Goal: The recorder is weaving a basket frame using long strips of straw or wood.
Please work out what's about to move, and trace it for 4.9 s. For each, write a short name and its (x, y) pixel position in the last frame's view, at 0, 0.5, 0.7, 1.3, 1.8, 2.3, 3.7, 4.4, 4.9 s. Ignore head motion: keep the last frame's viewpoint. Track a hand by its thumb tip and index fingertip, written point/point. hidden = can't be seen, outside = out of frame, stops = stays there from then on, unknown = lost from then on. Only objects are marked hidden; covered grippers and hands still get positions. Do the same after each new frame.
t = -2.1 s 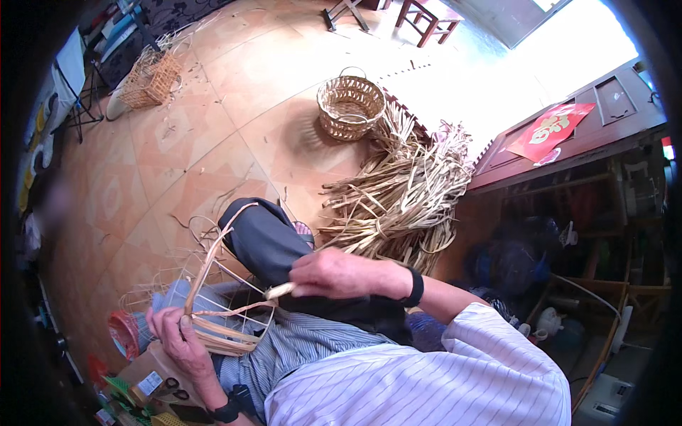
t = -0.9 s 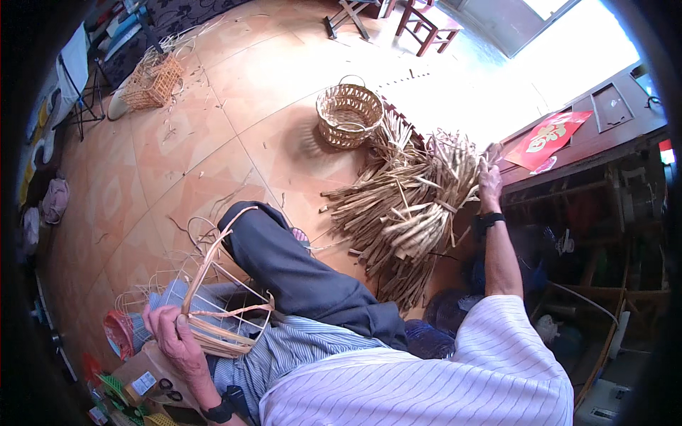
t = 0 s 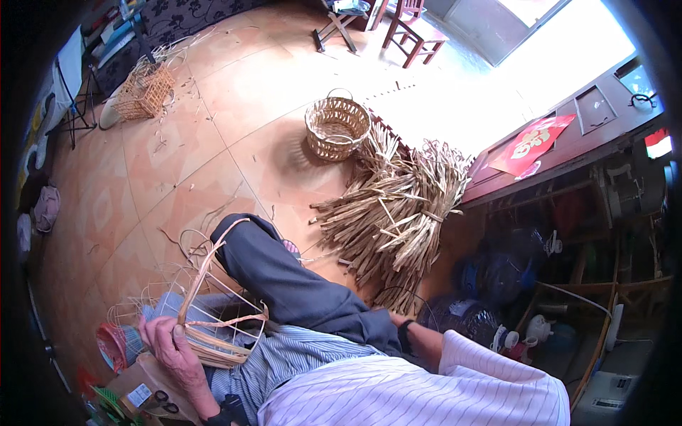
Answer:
partly woven wire basket frame: (222, 322) (229, 328) (213, 336) (206, 341) (210, 341) (212, 342) (215, 339) (210, 339) (206, 335)
long straw strip: (410, 298) (338, 307) (235, 335) (284, 294) (282, 293) (246, 286) (234, 273) (232, 276) (233, 281)
left hand: (175, 325)/(173, 323) (182, 328)/(179, 321) (187, 325)/(184, 324) (194, 322)/(188, 316) (203, 322)/(191, 313) (200, 320)/(191, 315) (199, 322)/(189, 316) (197, 323)/(184, 312) (207, 313)/(195, 304)
right hand: (364, 314)/(365, 321) (275, 388)/(272, 386) (259, 337)/(239, 332) (215, 320)/(209, 310) (207, 315)/(207, 300) (234, 328)/(229, 321) (227, 331)/(205, 310) (225, 337)/(231, 328) (245, 324)/(238, 325)

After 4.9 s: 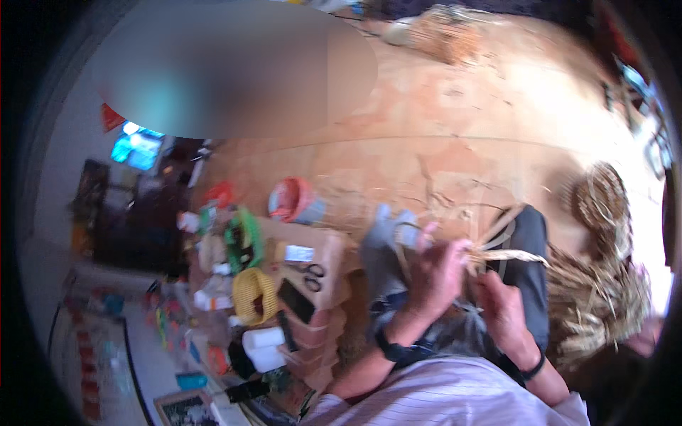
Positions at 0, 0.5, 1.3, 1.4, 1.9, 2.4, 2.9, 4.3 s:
long straw strip: (509, 256) (502, 251) (510, 252) (513, 252) (511, 256) (501, 217) (494, 229) (486, 220)
right hand: (478, 291)/(475, 287) (484, 277)/(485, 285) (498, 273)/(489, 287) (500, 265)/(487, 271) (492, 264)/(489, 255) (485, 237)/(486, 228) (484, 267)/(491, 262) (471, 279)/(480, 272)

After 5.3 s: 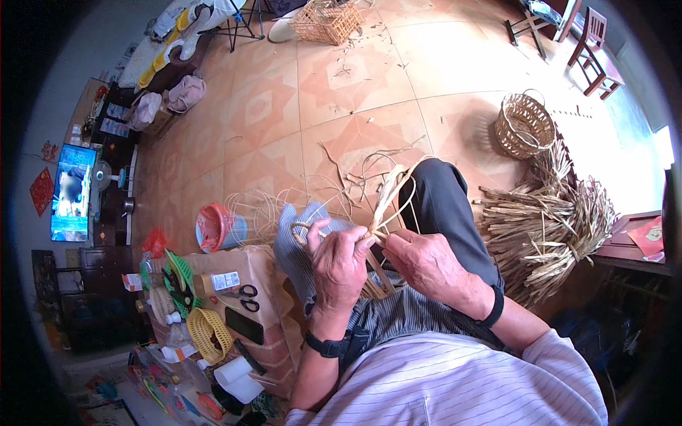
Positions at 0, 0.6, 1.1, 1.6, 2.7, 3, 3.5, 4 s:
partly woven wire basket frame: (369, 261) (370, 262) (368, 262) (374, 260) (372, 240) (374, 236) (376, 235) (388, 232)
long straw strip: (388, 192) (382, 208) (378, 204) (401, 225) (414, 193) (408, 178) (405, 185) (407, 166)
left hand: (372, 237)/(361, 233) (366, 235)/(365, 222) (367, 240)/(366, 219) (374, 236)/(369, 223) (388, 213)/(384, 209) (391, 201)/(383, 196) (390, 196)/(375, 193) (395, 196)/(390, 192)
right hand: (391, 259)/(396, 252) (394, 263)/(396, 256) (395, 260)/(398, 253) (411, 218)/(406, 234) (404, 233)/(400, 219) (406, 224)/(406, 216) (404, 241)/(403, 237) (420, 257)/(422, 254)

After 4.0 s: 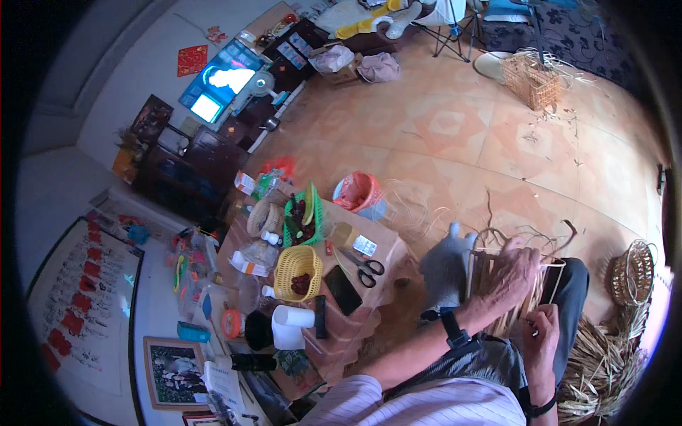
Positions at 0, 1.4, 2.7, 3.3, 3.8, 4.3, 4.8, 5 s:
partly woven wire basket frame: (514, 290) (510, 286) (507, 294) (502, 296) (500, 289) (504, 293) (502, 299) (503, 302)
long straw strip: (556, 247) (548, 225) (574, 184) (536, 265) (538, 255) (533, 254) (528, 253) (523, 261)
left hand: (535, 265)/(534, 260) (527, 253)/(518, 247) (520, 265)/(511, 258) (521, 295)/(520, 288) (522, 285)/(521, 280) (526, 285)/(523, 282) (514, 288)/(512, 282) (510, 289)/(507, 287)
right hand: (523, 323)/(528, 321) (495, 353)/(504, 352) (540, 279)/(539, 283) (512, 317)/(515, 306) (510, 311)/(515, 297) (525, 302)/(533, 294) (532, 302)/(536, 294) (528, 307)/(532, 295)

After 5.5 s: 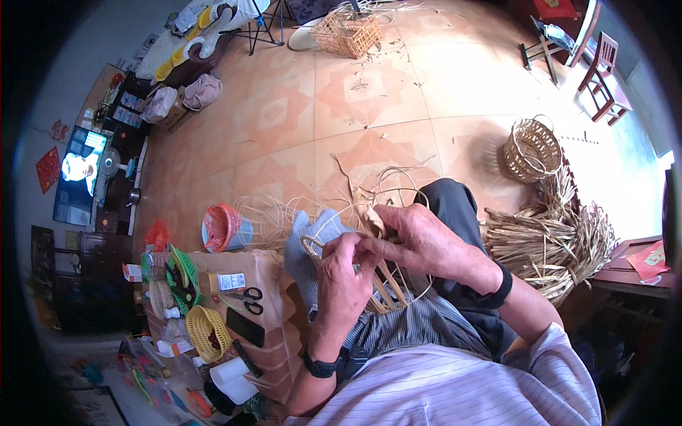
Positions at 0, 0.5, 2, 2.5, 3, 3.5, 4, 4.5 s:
partly woven wire basket frame: (373, 272) (375, 268) (374, 265) (371, 265) (372, 265) (376, 259) stops
long straw strip: (371, 217) (376, 237) (391, 258) (392, 262) (399, 257) (407, 270) (415, 268) (452, 221)
left hand: (375, 254)/(365, 248) (378, 259)/(364, 239) (385, 249)/(382, 241) (398, 221)/(395, 234) (387, 233)/(374, 231) (388, 263)/(376, 268) (394, 275)/(390, 254) (387, 264)/(384, 256)
right hand: (367, 248)/(382, 235) (367, 223)/(373, 218) (391, 277)/(394, 267) (391, 277)/(403, 255) (403, 266)/(412, 259) (409, 283)/(417, 288) (435, 263)/(435, 294) (528, 181)/(505, 186)

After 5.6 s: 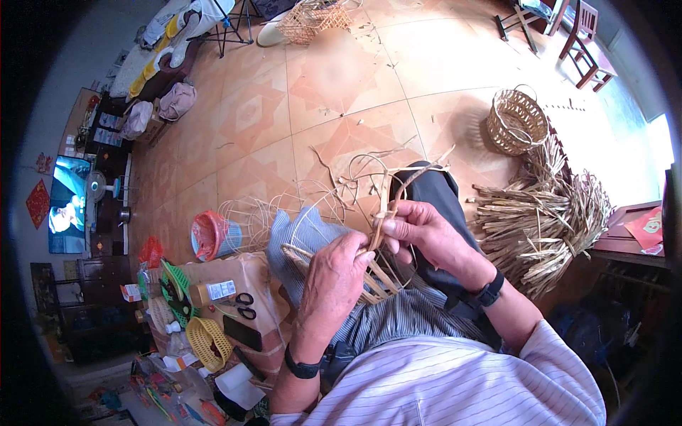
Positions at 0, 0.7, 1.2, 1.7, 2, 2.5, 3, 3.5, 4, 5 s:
long straw strip: (386, 213) (400, 215) (405, 211) (397, 221) (388, 242) (379, 225) (387, 229) (397, 231) (407, 220) (397, 223)
left hand: (367, 254)/(363, 245) (372, 256)/(363, 246) (373, 255)/(366, 248) (368, 253)/(363, 243) (370, 253)/(365, 243) (370, 251)/(361, 237) (376, 250)/(371, 237) (381, 248)/(376, 243) (392, 240)/(382, 219) (385, 238)/(375, 218)
right hand: (383, 223)/(377, 233) (416, 182)/(411, 193) (445, 248)/(458, 263) (406, 249)/(404, 231) (407, 254)/(415, 243) (377, 208)/(390, 196) (365, 211)/(369, 198) (392, 271)/(392, 250) (408, 253)/(408, 248) (420, 270)/(425, 283)

